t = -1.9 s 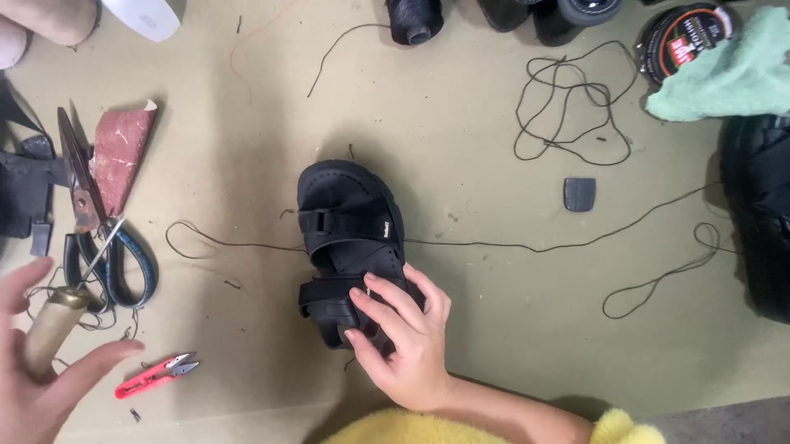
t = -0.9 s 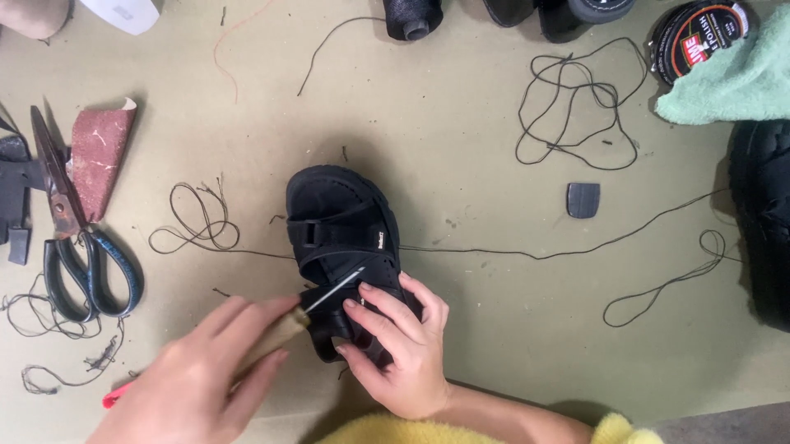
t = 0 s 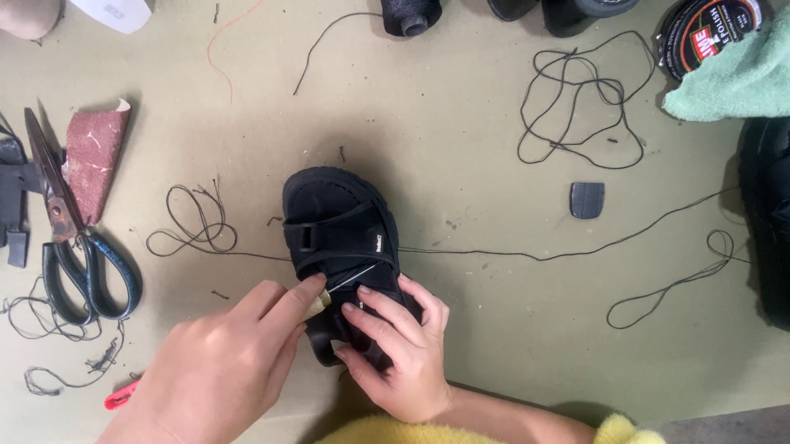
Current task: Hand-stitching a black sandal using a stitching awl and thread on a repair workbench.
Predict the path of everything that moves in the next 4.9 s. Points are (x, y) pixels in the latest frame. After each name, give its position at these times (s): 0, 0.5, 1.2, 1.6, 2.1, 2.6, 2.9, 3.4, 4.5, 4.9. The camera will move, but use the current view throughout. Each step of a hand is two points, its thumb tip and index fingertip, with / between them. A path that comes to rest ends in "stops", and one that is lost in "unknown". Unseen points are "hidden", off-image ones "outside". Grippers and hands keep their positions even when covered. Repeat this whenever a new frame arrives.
black sandal: (341, 253) (340, 252) (339, 248) (340, 247) (340, 241) (339, 250) (333, 253) (346, 249) (339, 234) (340, 236)
wooden-handled stitching awl: (316, 303) (312, 304) (325, 294) (330, 290) (335, 285) (337, 305) (326, 305) (294, 312) (379, 262) (383, 261)
left hand: (288, 322)/(314, 278) (291, 330)/(301, 282) (309, 317)/(307, 278) (316, 310)/(316, 272) (323, 304)/(311, 288) (326, 335)/(315, 268) (307, 333)/(317, 278) (278, 334)/(274, 277) (372, 260)/(360, 263) (362, 254)/(357, 272)
right hand: (340, 341)/(349, 312) (339, 341)/(346, 311) (341, 339)/(347, 307) (344, 334)/(348, 305) (348, 326)/(348, 302) (351, 328)/(352, 306) (349, 333)/(348, 307) stops

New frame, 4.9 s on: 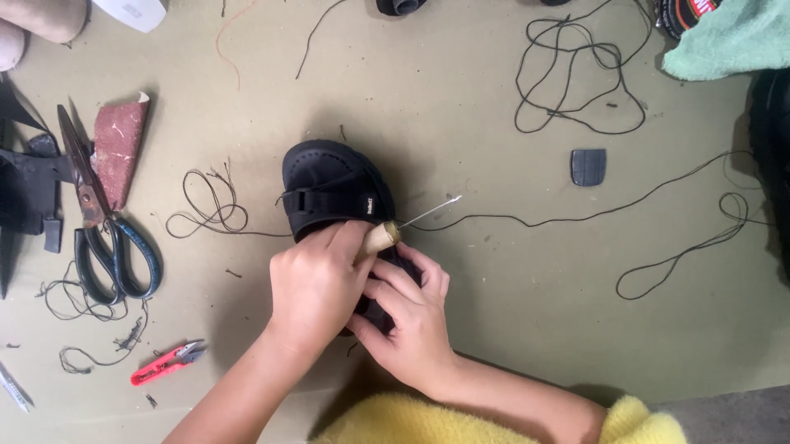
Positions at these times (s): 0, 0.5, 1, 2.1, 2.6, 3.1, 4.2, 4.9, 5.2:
black sandal: (339, 215) (339, 214) (335, 236) (342, 227) (342, 223) stops
wooden-handled stitching awl: (381, 237) (351, 239) (37, 334) (325, 272) (318, 267) (336, 255) (358, 249) stops
left hand: (361, 231)/(356, 248) (350, 250)/(348, 235) (104, 322)/(102, 319) (324, 291)/(309, 258) (319, 282)/(298, 266) (334, 265)/(297, 283) (317, 272)/(316, 278) (341, 260)/(320, 281) (348, 259)/(325, 276)
right hand: (347, 309)/(352, 285) (338, 314)/(350, 278) (337, 314)/(344, 278) (344, 310)/(352, 275) (346, 307)/(353, 274) (347, 306)/(354, 274) (358, 297)/(353, 279) stops

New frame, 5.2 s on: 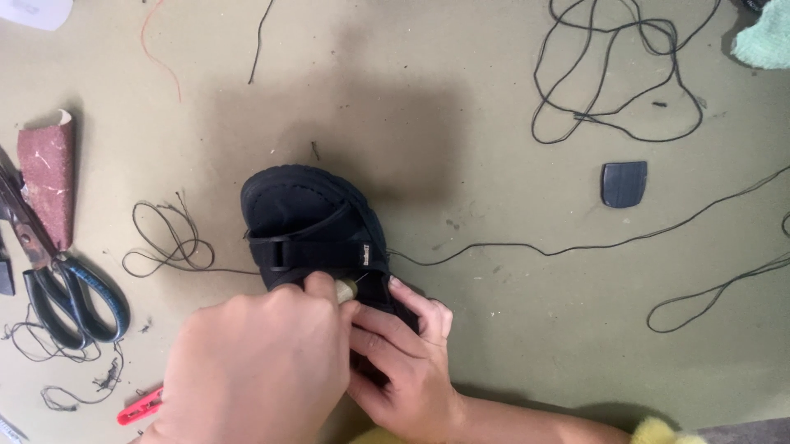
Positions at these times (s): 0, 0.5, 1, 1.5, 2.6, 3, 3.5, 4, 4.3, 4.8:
black sandal: (320, 259) (322, 299) (322, 378) (314, 397) (334, 338) (272, 342) (291, 306) (280, 321) (283, 315) (289, 307)
wooden-handled stitching awl: (344, 290) (299, 329) (290, 381) (286, 389) (316, 372) (268, 353) (269, 323) (260, 336) (264, 331) (272, 323)
long black stitching thread: (547, 254) (547, 254) (547, 254) (547, 254) (547, 254) (547, 254) (555, 258) (475, 127) (459, 172) (570, 307)
left hand: (328, 308)/(302, 333) (301, 352)/(284, 343) (295, 397)/(279, 394) (290, 408)/(301, 388) (320, 390)/(312, 376) (280, 369)/(269, 360) (275, 339)/(266, 315) (258, 349)/(255, 331) (262, 343)/(258, 322) (273, 334)/(262, 313)
right hand: (341, 359)/(340, 335) (375, 388)/(373, 361) outside/(338, 349) outside/(303, 315) (356, 404)/(341, 287) (268, 410)/(287, 309) (351, 306)/(335, 273) (509, 116)/(487, 196) (394, 166)/(403, 205) (325, 301)/(320, 282)

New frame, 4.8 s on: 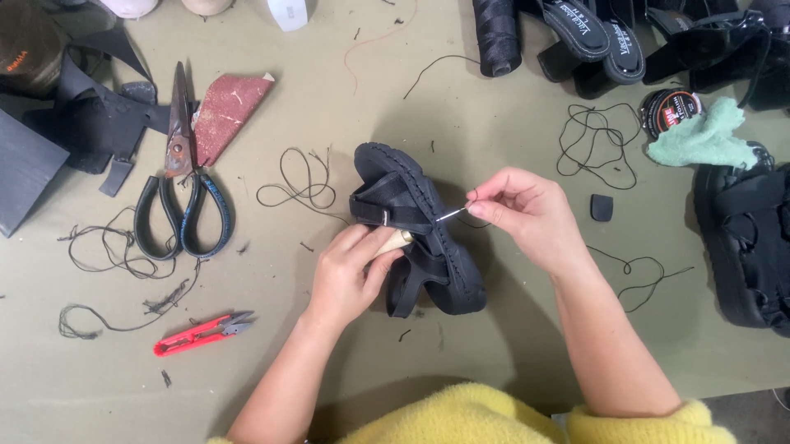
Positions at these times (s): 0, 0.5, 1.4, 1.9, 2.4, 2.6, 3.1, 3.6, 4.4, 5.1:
black sandal: (417, 228) (419, 227) (432, 204) (440, 175) (443, 168) (442, 170) (441, 173) (439, 175) (438, 184) (450, 187)
wooden-handled stitching awl: (397, 241) (399, 240) (418, 220) (443, 193) (439, 196) (435, 202) (430, 212) (419, 209) (407, 212) (408, 211)
long black stitching thread: (597, 250) (600, 251) (598, 251) (587, 245) (590, 244) (590, 245) (591, 246) (597, 250) (608, 250) (623, 253)
left hand: (394, 251)/(394, 231) (395, 252)/(396, 231) (419, 234)/(413, 211) (447, 212)/(428, 196) (445, 215)/(430, 213) (442, 221)/(425, 217) (433, 228)/(423, 229) (420, 228)/(403, 207) (407, 221)/(401, 211) (406, 221)/(400, 209)
right hand: (470, 208)/(470, 195) (468, 218)/(477, 187) (491, 194)/(487, 184) (467, 182)/(503, 162) (471, 168)/(497, 162) (470, 168)/(493, 165) (472, 169)/(487, 170) (475, 171)/(487, 174) (498, 163)/(492, 147) (491, 166)/(481, 164)

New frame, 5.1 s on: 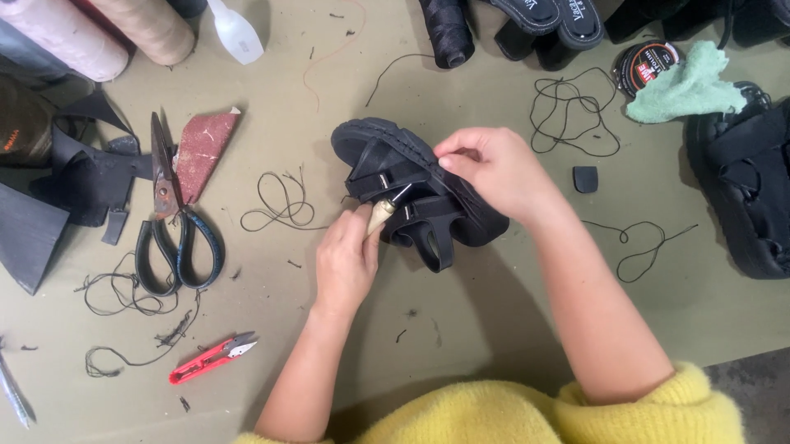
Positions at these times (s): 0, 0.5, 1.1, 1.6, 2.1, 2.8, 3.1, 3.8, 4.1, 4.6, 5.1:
black sandal: (413, 185) (411, 185) (410, 185) (400, 180) (396, 182) (392, 192) (390, 190) (410, 171) stops
wooden-handled stitching awl: (380, 215) (381, 213) (382, 213) (380, 212) (385, 232) (387, 244) (387, 242) (375, 235) (377, 243) (392, 242) (392, 247)
long black stitching thread: (595, 224) (575, 223) (568, 225) (577, 210) stops
left hand: (379, 225)/(372, 214) (379, 224)/(374, 212) (382, 226)/(374, 212) (383, 227)/(375, 214) (389, 248)/(388, 245) (382, 251)/(395, 254) (382, 251)/(398, 253) (380, 256)/(367, 242) (382, 262)/(370, 249) (395, 262)/(383, 247) (394, 268)/(384, 254)
right hand: (446, 159)/(436, 158) (442, 155)/(438, 160) (469, 145)/(465, 136) (423, 189)/(448, 121) (424, 195)/(447, 123) (422, 198)/(443, 121) (423, 196)/(447, 114) (441, 172)/(460, 100) (441, 173)/(448, 114) (440, 172)/(439, 130) (438, 170)/(440, 132)

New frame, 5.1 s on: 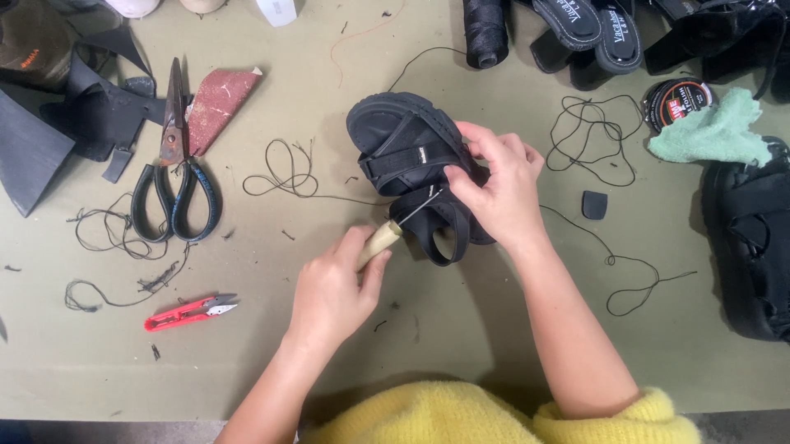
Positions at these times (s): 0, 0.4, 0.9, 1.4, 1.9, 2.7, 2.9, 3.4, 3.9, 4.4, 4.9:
black sandal: (417, 170) (420, 173) (421, 172) (419, 171) (414, 178) (424, 174) (438, 166) (439, 167) (437, 167) (432, 200) (446, 186)
wooden-handled stitching awl: (385, 236) (365, 237) (378, 247) (374, 247) (377, 227) (394, 210) (394, 209) (392, 208) (394, 208) (418, 105) (468, 93)
long black stitching thread: (580, 227) (580, 227) (580, 227) (580, 227) (580, 227) (454, 151) (485, 129) (588, 224) (589, 228) (589, 230) (564, 152)
left hand: (384, 257)/(376, 242) (364, 258)/(363, 246) (376, 267)/(374, 257) (373, 265)/(370, 263) (394, 232)/(397, 225) (410, 218)/(401, 196) (409, 218)/(400, 200) (408, 216)/(400, 200) (409, 218)/(400, 199) (429, 127)/(426, 92) (452, 112)/(433, 129)
right hand: (446, 168)/(455, 130) (445, 182)/(456, 134) (450, 188)/(464, 132) (447, 186)/(461, 128) (439, 192)/(462, 142) (463, 141)/(463, 149) (498, 119)/(504, 125) (470, 165)/(473, 155) (455, 158)/(456, 159) (455, 162)/(455, 170) (605, 145)/(598, 152)

